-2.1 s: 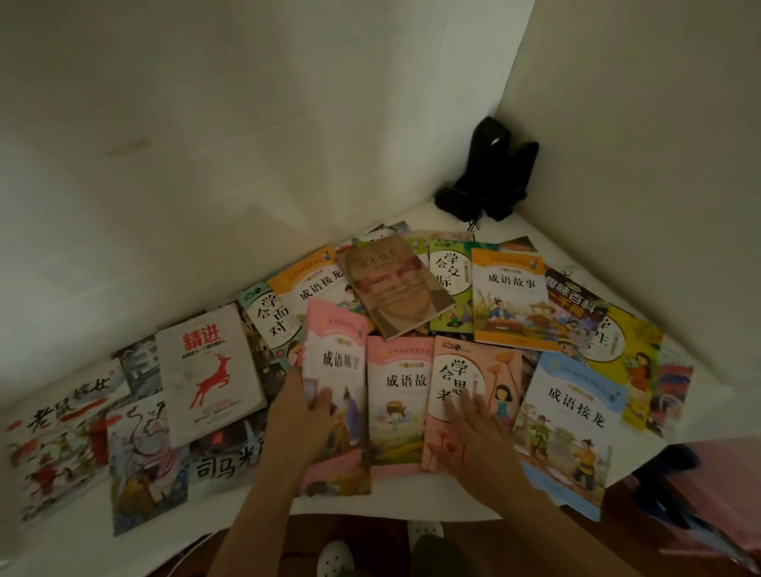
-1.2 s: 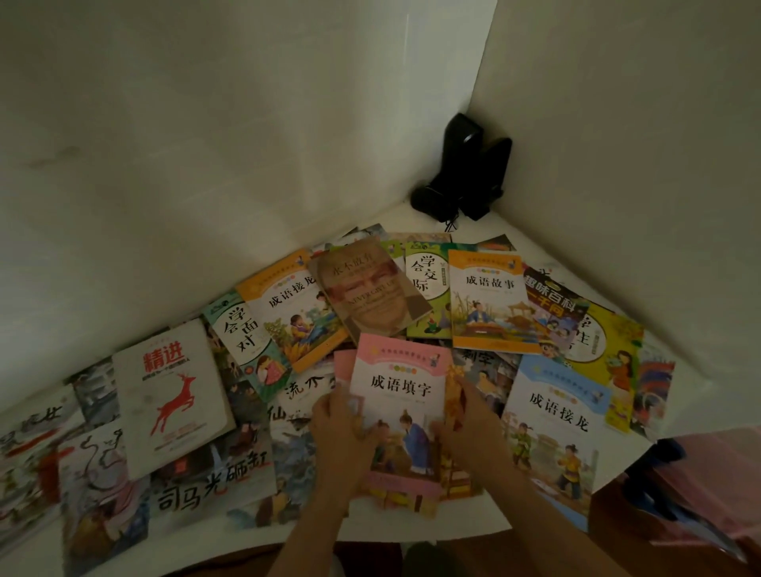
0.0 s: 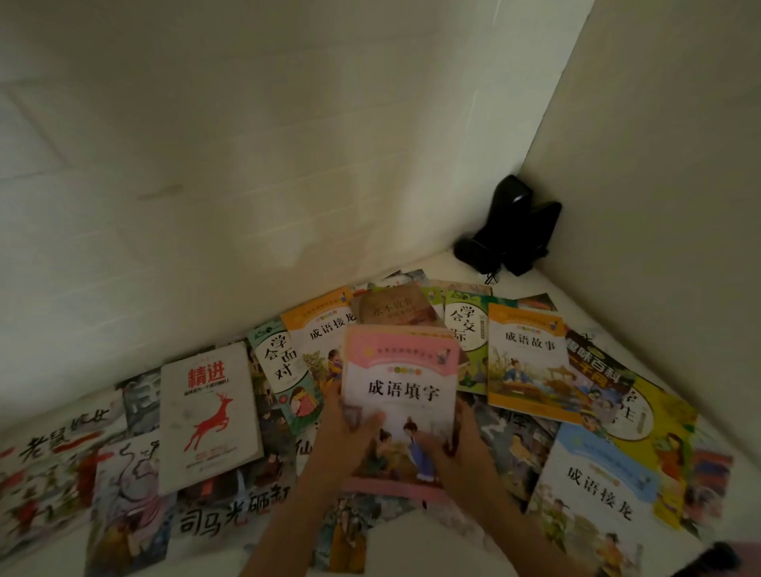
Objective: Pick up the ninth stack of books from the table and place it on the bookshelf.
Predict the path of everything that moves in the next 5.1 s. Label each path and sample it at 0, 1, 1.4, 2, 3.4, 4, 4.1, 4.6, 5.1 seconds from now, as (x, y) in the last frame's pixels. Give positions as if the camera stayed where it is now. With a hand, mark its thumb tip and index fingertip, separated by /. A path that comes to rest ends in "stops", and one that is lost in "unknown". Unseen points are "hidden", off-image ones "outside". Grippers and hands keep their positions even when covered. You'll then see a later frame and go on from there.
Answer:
stack of pink and orange idiom books: (400, 410) (482, 308) (491, 351) (461, 358) (434, 367) (436, 389) (435, 391) (370, 424) (332, 395)
left hand: (381, 412)/(354, 374) (468, 302)/(440, 264) (480, 341)/(457, 319) (405, 320)/(409, 342) (406, 358)/(405, 352) (422, 388)/(401, 369) (423, 388)/(402, 368) (329, 450)/(312, 393) (307, 416)/(278, 364)
right hand: (419, 430)/(437, 393) (507, 319)/(495, 331) (533, 380)/(565, 369) (532, 336)/(543, 317) (513, 357)/(481, 383) (460, 390)/(459, 370) (462, 396)/(461, 372) (386, 463)/(406, 420) (363, 421)/(370, 371)

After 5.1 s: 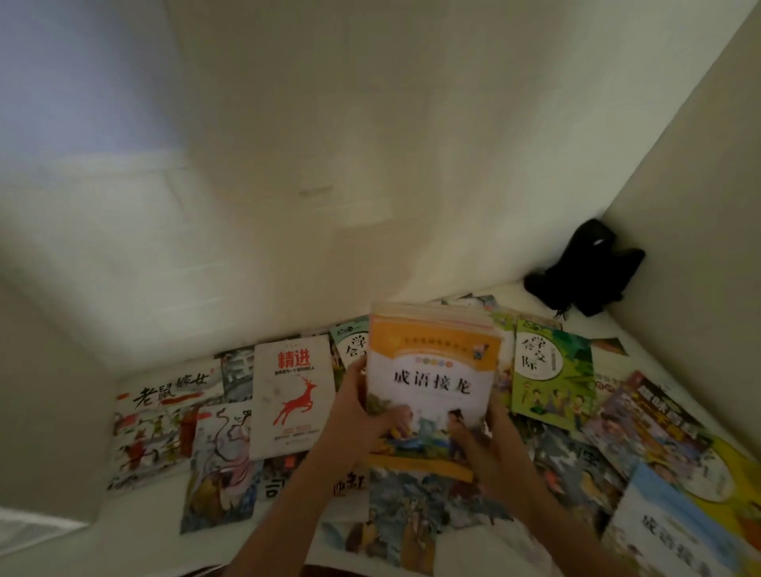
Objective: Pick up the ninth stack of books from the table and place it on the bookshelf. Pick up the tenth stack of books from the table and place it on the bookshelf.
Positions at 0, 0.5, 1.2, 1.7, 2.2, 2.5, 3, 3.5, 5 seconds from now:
stack of pink and orange idiom books: (428, 393) outside hidden hidden hidden hidden hidden hidden hidden
left hand: (406, 407)/(380, 357) outside unknown
right hand: (454, 423)/(466, 377) (52, 525)/(38, 376) unknown

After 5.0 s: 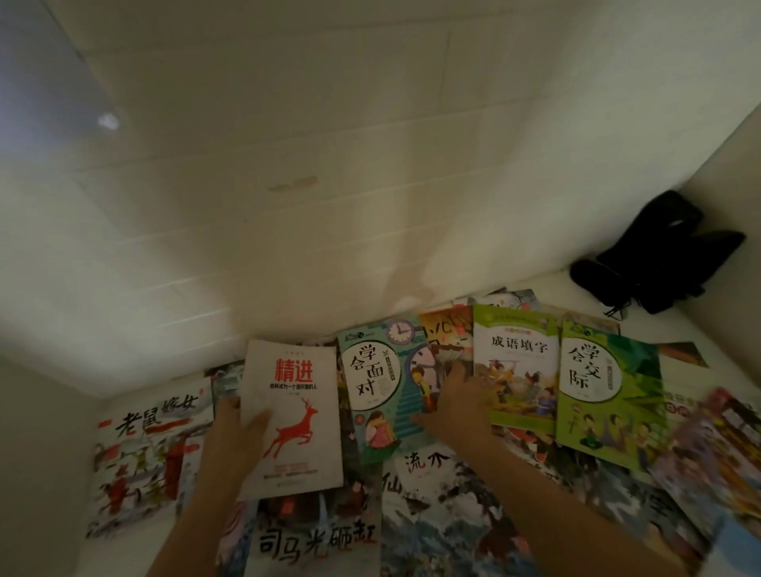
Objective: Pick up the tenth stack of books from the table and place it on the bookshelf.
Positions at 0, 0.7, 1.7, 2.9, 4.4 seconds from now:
stack of books with white red-deer cover: (289, 420) (465, 373) (507, 379) (568, 400) (701, 462)
left hand: (268, 410)/(251, 406) (454, 351)/(442, 346) (517, 365)/(511, 359) (591, 396)/(544, 374) (700, 470)/(666, 430)
right hand: (406, 415)/(453, 368) (540, 390)/(548, 395) (606, 430)/(627, 416) (751, 505)/outside outside

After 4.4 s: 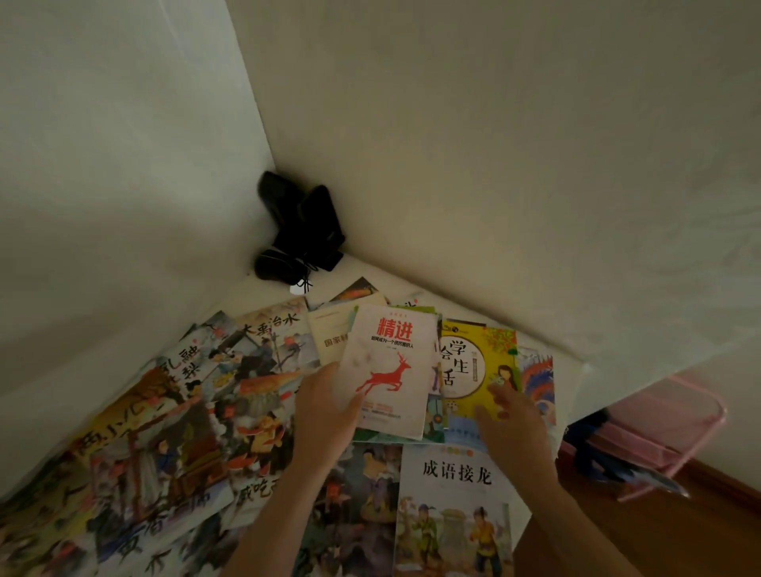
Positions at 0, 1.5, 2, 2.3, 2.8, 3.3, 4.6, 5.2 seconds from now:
stack of books with white red-deer cover: (388, 371) (337, 309) (391, 369) (390, 366) (358, 333) (249, 364) hidden hidden
left hand: (365, 389)/(344, 371) (306, 312)/(287, 302) (382, 361)/(365, 355) (380, 371)/(356, 349) (348, 356)/(317, 314) (235, 381)/(214, 346) unknown
right hand: (474, 402)/(485, 383) (447, 335)/(432, 367) (401, 356)/(422, 366) (404, 354)/(416, 347) (372, 354)/(396, 310) (283, 376)/(300, 327) unknown

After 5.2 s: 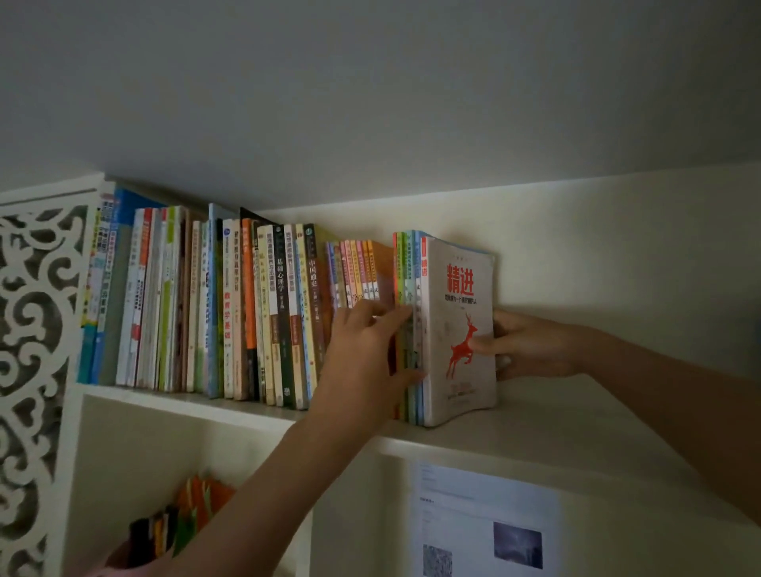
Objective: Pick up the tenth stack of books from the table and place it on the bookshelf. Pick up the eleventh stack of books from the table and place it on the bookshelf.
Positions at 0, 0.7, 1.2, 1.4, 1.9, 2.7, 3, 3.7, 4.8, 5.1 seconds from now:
stack of books with white red-deer cover: (447, 330) (417, 332) (422, 330) (440, 341) hidden hidden hidden hidden hidden hidden
left hand: (419, 371)/(409, 298) (411, 385)/(397, 307) (399, 392)/(407, 321) (469, 490)/(472, 474) outside outside outside outside outside outside
right hand: (469, 350)/(453, 338) (401, 392)/(415, 294) (412, 394)/(427, 337) (477, 484)/(467, 458) outside outside unknown

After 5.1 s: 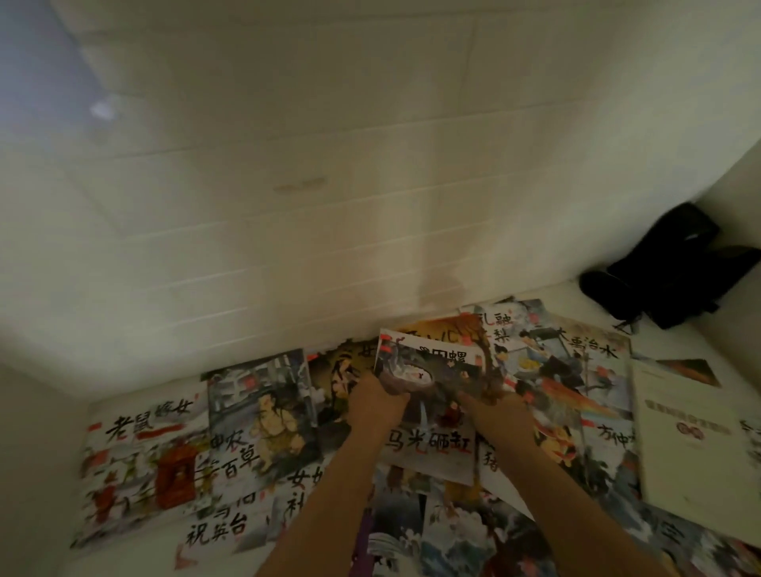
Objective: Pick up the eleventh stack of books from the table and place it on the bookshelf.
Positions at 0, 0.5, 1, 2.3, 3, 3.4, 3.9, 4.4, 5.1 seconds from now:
stack of thin folk-tale picture books: (430, 407) (304, 420) (271, 430) (276, 432) (264, 463) (224, 462) (211, 430) (257, 412) (276, 413)
left hand: (406, 391)/(380, 377) (209, 413)/(191, 407) (168, 464)/(93, 451) (257, 424)/(225, 419) (255, 450)/(230, 431) (210, 453)/(194, 434) (191, 434)/(173, 401) (242, 429)/(224, 394) (253, 433)/(222, 383)
right hand: (456, 390)/(470, 397) (329, 401)/(345, 381) (322, 405)/(332, 385) (311, 426)/(330, 386) (320, 426)/(329, 395) (378, 448)/(385, 423) (293, 501)/(316, 451) (333, 435)/(332, 410) (310, 437)/(340, 382)

